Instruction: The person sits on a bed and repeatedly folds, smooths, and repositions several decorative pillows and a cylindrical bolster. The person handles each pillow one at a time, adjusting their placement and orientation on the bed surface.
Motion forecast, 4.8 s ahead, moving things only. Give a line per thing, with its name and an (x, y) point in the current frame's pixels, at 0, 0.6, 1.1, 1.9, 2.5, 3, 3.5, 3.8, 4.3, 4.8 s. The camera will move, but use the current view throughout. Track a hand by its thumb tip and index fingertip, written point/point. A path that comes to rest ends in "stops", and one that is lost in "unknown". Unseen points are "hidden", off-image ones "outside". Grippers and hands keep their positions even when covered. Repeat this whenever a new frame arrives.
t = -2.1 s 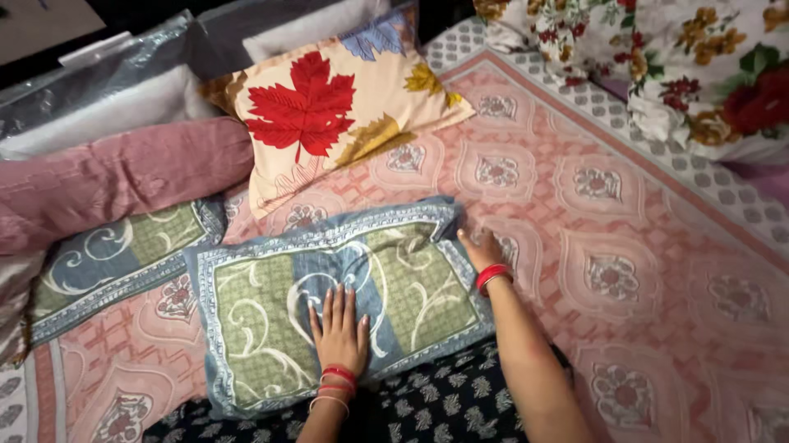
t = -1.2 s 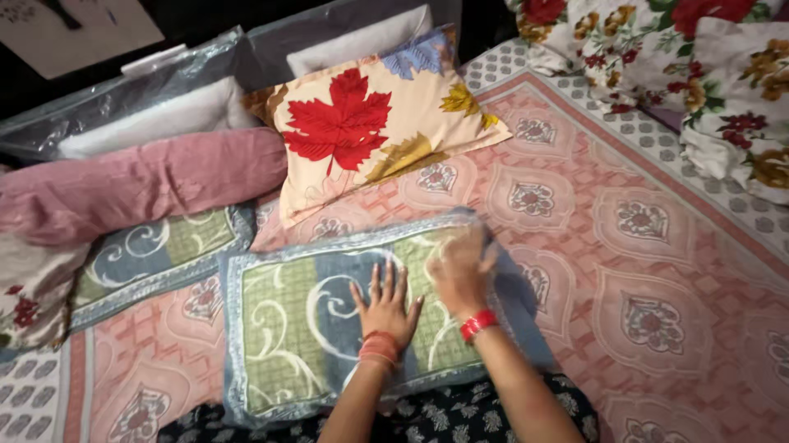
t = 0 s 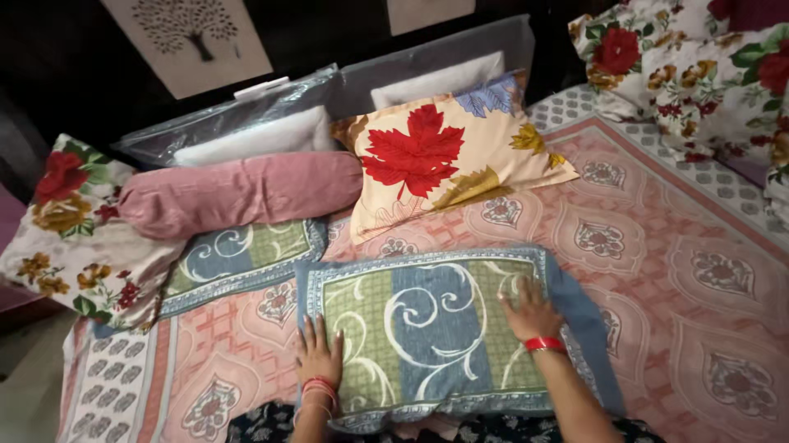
blue and green swirl-patterned pillow: (444, 332) (442, 349) (423, 343) (432, 336) (440, 339) (436, 341) (423, 343) (423, 343) (426, 348) (423, 356)
left hand: (341, 336)/(319, 316) (440, 381)/(431, 345) (405, 366)/(386, 333) (472, 381)/(469, 345) (470, 351)/(464, 343) (436, 340)/(430, 312) (514, 327)/(506, 308) (490, 323)/(487, 307) (487, 341)/(481, 329) (485, 356)/(478, 328)
right hand: (501, 298)/(523, 275) (447, 382)/(455, 344) (456, 354)/(460, 314) (518, 375)/(521, 331) (511, 339)/(515, 333) (498, 354)/(494, 338) (526, 345)/(513, 336) (525, 329)/(522, 318) (520, 335)/(513, 321) (514, 343)/(508, 328)

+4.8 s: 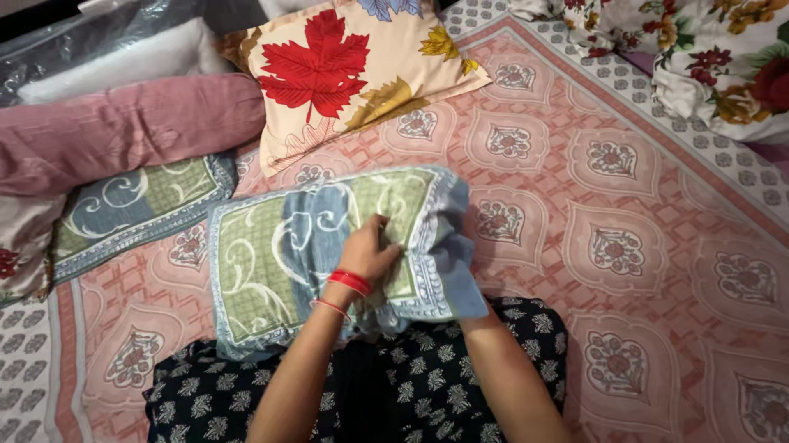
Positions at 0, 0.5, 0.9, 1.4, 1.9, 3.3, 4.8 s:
blue and green swirl-patterned pillow: (339, 258) (350, 258) (349, 260) (346, 273) (350, 286) (312, 296) (314, 280)
left hand: (391, 245)/(383, 222) (375, 256)/(381, 253) (394, 244)/(379, 211) (373, 281)/(367, 261) (374, 278)/(367, 266) (288, 309)/(277, 288) (282, 342)/(242, 299)
right hand: (424, 234)/(420, 224) (438, 222)/(437, 209) (425, 257)/(419, 242) (426, 263)/(417, 248) (427, 265)/(418, 252) (326, 225)/(334, 208) (341, 274)/(306, 239)

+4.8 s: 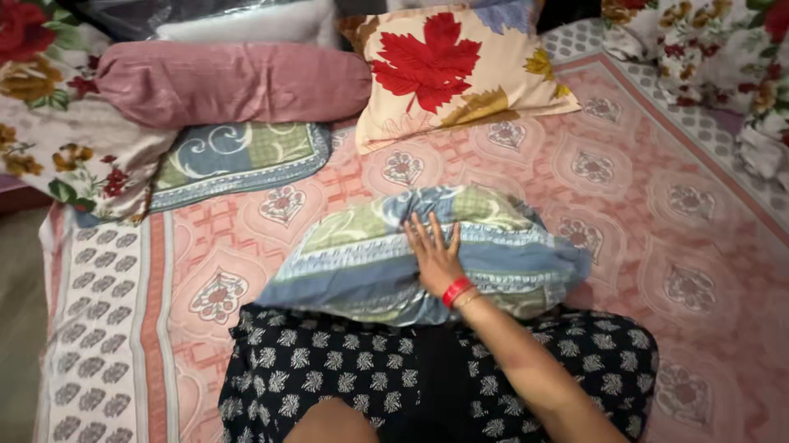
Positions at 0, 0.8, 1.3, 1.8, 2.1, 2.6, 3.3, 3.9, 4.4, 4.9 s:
blue and green swirl-patterned pillow: (419, 258) (431, 244) (463, 259) (467, 250) (466, 250) (466, 261) (450, 250) (445, 256) (442, 219) (444, 255)
left hand: (397, 306)/(369, 259) (341, 267)/(355, 234) (424, 283)/(417, 229) (403, 262)/(378, 208) (408, 267)/(392, 219) (411, 279)/(395, 224) (322, 226)/(300, 204) (427, 290)/(404, 249) (415, 205)/(397, 185) (430, 303)/(405, 276)
right hand: (428, 262)/(407, 221) (525, 224)/(532, 196) (494, 235)/(504, 208) (429, 240)/(433, 206) (425, 211)/(438, 177) (476, 280)/(467, 210) (506, 183)/(512, 166) (421, 296)/(426, 252) (411, 210)/(416, 178) (446, 316)/(452, 270)

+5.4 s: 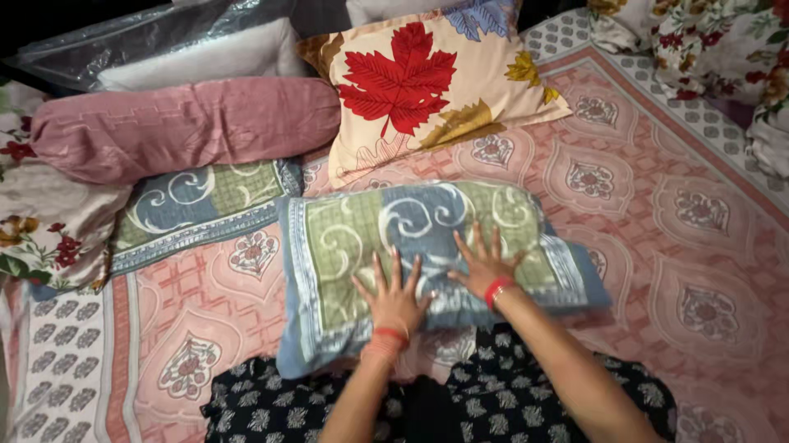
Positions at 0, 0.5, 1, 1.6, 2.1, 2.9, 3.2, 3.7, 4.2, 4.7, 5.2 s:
blue and green swirl-patterned pillow: (429, 265) (427, 264) (435, 281) (420, 257) (411, 285) (444, 240) (443, 270) (439, 270) (445, 263) (459, 249) (443, 270)
left hand: (436, 295)/(419, 258) (433, 298)/(414, 261) (461, 339)/(451, 299) (450, 274)/(438, 240) (383, 352)/(370, 315) (315, 303)/(318, 294) (353, 310)/(333, 303) (334, 306)/(319, 302) (331, 323)/(330, 336) (298, 291)/(306, 294) (298, 310)/(289, 307)
right hand: (447, 276)/(455, 233) (445, 273)/(457, 235) (493, 332)/(487, 283) (469, 269)/(467, 230) (442, 338)/(462, 285) (464, 232)/(452, 227) (456, 308)/(459, 267) (466, 299)/(468, 264) (608, 248)/(593, 246) (630, 258)/(608, 266) (598, 248)/(599, 261)

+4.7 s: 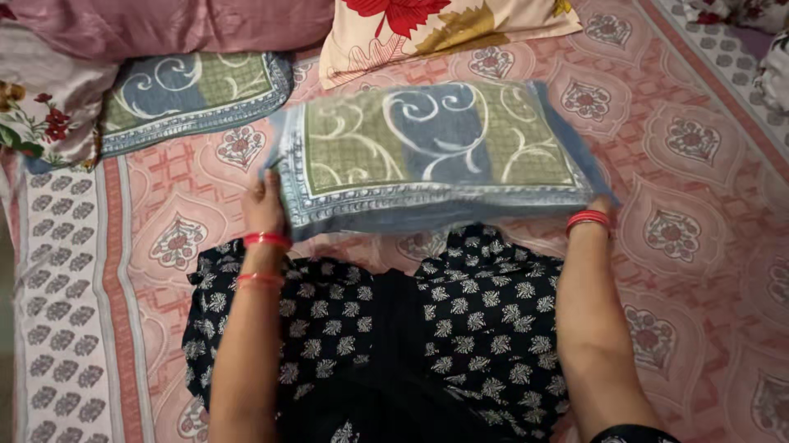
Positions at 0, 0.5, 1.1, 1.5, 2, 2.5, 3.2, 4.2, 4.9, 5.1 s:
blue and green swirl-patterned pillow: (434, 154) (417, 176) (432, 157) (431, 97) (391, 129) (383, 135) (394, 152) (362, 70) (387, 163) (398, 155)
left hand: (270, 177)/(279, 183) (273, 202)/(266, 201) (333, 148)/(333, 135) (283, 99)/(271, 80) (417, 257)/(389, 207) (389, 257)/(396, 246) (385, 285)/(388, 283) (383, 60)/(379, 37) (296, 220)/(264, 212) (281, 209)/(275, 218)
right hand: (603, 178)/(582, 188) (573, 165)/(574, 181) (531, 174)/(530, 165) (552, 171)/(560, 147) (465, 227)/(466, 199) (454, 188)/(451, 180) (514, 238)/(513, 228) (487, 193)/(501, 172) (567, 166)/(567, 166) (545, 162)/(542, 168)

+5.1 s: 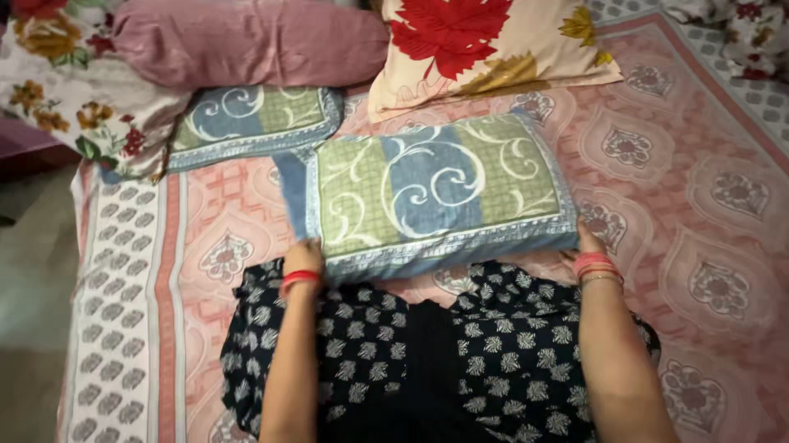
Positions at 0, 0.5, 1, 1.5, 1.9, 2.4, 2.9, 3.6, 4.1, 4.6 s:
blue and green swirl-patterned pillow: (432, 194) (421, 223) (422, 212) (416, 205) (423, 211) (425, 220) (416, 213) (428, 208) (422, 184) (411, 202)
left hand: (317, 236)/(309, 243) (297, 257)/(291, 255) (285, 206)/(284, 205) (308, 198)/(292, 175) (325, 210)/(304, 200) (333, 215)/(309, 199) (329, 210)/(308, 192) (329, 264)/(331, 218) (300, 234)/(310, 206) (306, 227)/(300, 226)
right hand: (577, 213)/(574, 218) (595, 249)/(604, 248) (494, 223)/(508, 194) (327, 241)/(328, 223) (324, 229)/(322, 226) (370, 166)/(368, 148) (538, 196)/(559, 181) (532, 267)/(571, 207) (557, 225)/(559, 222) (464, 205)/(476, 180)

